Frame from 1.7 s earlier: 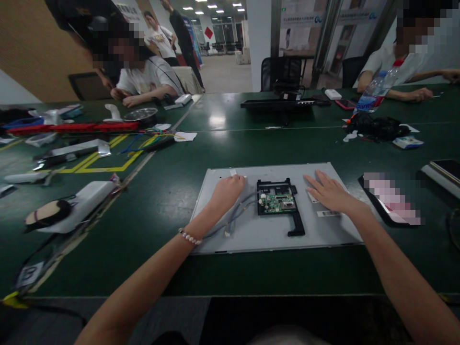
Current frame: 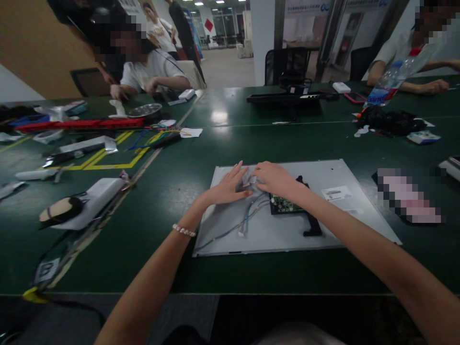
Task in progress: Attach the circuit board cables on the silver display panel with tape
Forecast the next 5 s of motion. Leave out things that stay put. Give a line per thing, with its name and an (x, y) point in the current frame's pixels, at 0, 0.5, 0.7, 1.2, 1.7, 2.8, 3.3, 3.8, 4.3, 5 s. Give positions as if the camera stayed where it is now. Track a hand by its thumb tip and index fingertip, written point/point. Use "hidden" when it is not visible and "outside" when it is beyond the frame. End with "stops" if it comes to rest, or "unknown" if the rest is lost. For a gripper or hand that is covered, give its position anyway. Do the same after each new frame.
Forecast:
long strip of grey tape: (245, 178) (245, 178) (245, 178) (245, 178) (245, 179) (247, 183) (253, 184) (255, 197) (255, 201) (255, 201)
short piece of grey tape: (253, 179) (281, 170) (289, 177) (286, 177) (290, 177) stops
left hand: (251, 193)/(248, 168) (252, 195)/(249, 169) (252, 195)/(249, 169) (252, 195)/(249, 170) (248, 176)/(249, 169) (241, 177)/(245, 177) (247, 179)/(248, 166) (252, 191)/(255, 190) (251, 193)/(253, 189) (252, 195)/(254, 192)
right hand: (256, 183)/(253, 178) (282, 171)/(280, 173) (293, 176)/(289, 179) (293, 181)/(288, 182) (299, 176)/(293, 177) (298, 185)/(290, 183) (294, 189)/(284, 184) (280, 207)/(267, 193) (271, 215)/(261, 214) (264, 220)/(251, 214)

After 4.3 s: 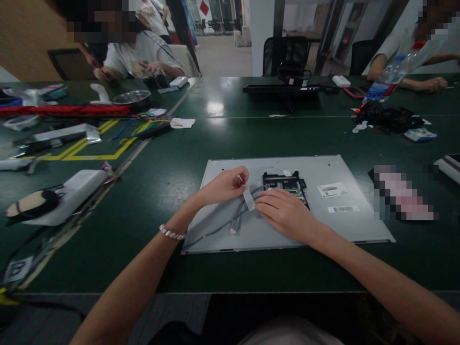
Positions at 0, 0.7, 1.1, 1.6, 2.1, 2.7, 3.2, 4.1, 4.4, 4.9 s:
silver display panel: (282, 200) (282, 200) (282, 200) (282, 200) (282, 200) (282, 200) (279, 200) (220, 194) (208, 193) (205, 193)
long strip of grey tape: (249, 198) (248, 198) (250, 201) (249, 200) (250, 204) (252, 205) (156, 192) stops
left hand: (244, 189)/(247, 185) (245, 191)/(248, 188) (245, 192)/(252, 191) (247, 192)/(253, 191) (250, 205)/(252, 199) (256, 211)/(252, 197) (250, 222)/(253, 202) (229, 232)/(229, 218) (226, 231)/(224, 216) (215, 186)/(219, 175)
right hand: (265, 212)/(255, 211) (257, 218)/(244, 212) (259, 216)/(254, 215) (258, 221)/(253, 219) (258, 234)/(256, 230) (334, 195)/(330, 178) (335, 208)/(328, 186) (269, 203)/(265, 186) (252, 203)/(252, 184) (245, 201)/(247, 183)

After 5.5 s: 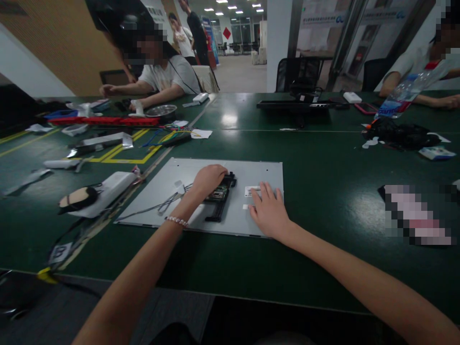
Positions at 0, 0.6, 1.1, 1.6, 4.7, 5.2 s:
green circuit board in black bracket with cables: (218, 190) (218, 190) (217, 189) (211, 180) (263, 186) (263, 186)
short piece of grey tape: (227, 172) (215, 156) stops
left hand: (223, 173)/(228, 173) (213, 160)/(213, 158) (230, 189)/(223, 175) (212, 176)/(208, 166) unknown
right hand: (249, 206)/(252, 190) (250, 205)/(252, 190) (250, 206)/(252, 190) (250, 206)/(252, 190) (292, 171)/(287, 167) (309, 172)/(297, 167)

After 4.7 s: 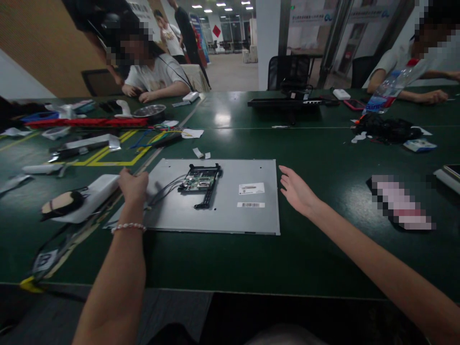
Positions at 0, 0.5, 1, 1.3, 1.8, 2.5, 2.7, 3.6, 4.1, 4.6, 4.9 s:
silver display panel: (205, 196) (214, 196) (221, 196) (232, 197) (248, 198) (260, 198) (260, 198) (260, 198) (267, 198) (289, 200) (293, 200)
smartphone with pink screen: (400, 202) (400, 202) (400, 202) (400, 202) (400, 202) (400, 202) (400, 202) (408, 188) (417, 189) stops
right hand: (283, 167)/(279, 164) (299, 168)/(288, 163) (316, 156)/(298, 165) (319, 161)/(307, 165) (325, 174)/(331, 160) (356, 175)/(376, 152) (377, 185)/(405, 167) (371, 176)/(392, 160) (336, 176)/(340, 161) (347, 181)/(354, 159) (338, 185)/(336, 177)

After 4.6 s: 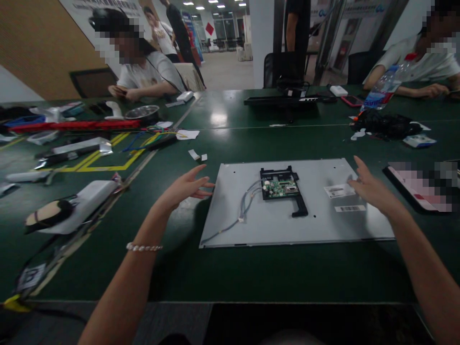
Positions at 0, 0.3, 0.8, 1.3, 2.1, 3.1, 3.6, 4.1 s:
green circuit board in black bracket with cables: (280, 185) (280, 185) (280, 185) (280, 185) (289, 184) (289, 186) (292, 189) (293, 189)
long strip of grey tape: (193, 154) (193, 154) (193, 154) (193, 154) (193, 154) (193, 154) (198, 153) (203, 152)
left hand: (212, 179)/(205, 166) (219, 187)/(212, 166) (224, 209)/(234, 190) (230, 222)/(240, 193) (273, 206)/(274, 165) (272, 208)/(276, 171) (204, 162)/(200, 152) (207, 156)/(208, 158)
right hand: (350, 180)/(355, 157) (340, 185)/(337, 176) (339, 187)/(338, 176) (332, 189)/(330, 179) (297, 198)/(290, 165) (301, 203)/(296, 170) (303, 199)/(299, 169) (303, 198)/(301, 167)

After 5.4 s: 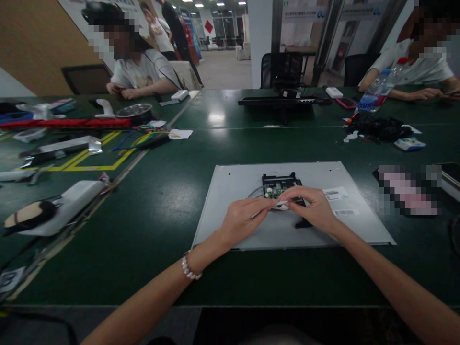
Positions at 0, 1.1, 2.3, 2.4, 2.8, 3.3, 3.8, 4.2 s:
short piece of grey tape: (283, 203) (288, 185) hidden hidden (273, 193) (278, 188) (282, 176) (282, 176)
left hand: (268, 208)/(278, 204) (250, 199)/(249, 202) (266, 208)/(269, 206) (266, 208)/(269, 205) (267, 206)/(270, 205) (269, 209)/(272, 198) (269, 214)/(276, 203) (267, 213)/(276, 203)
right hand: (286, 204)/(280, 204) (299, 189)/(293, 187) (279, 210)/(270, 211) (279, 208)/(272, 209) (281, 204)/(273, 194) (286, 190)/(278, 189) (277, 177)/(272, 177) (276, 177)/(271, 178)

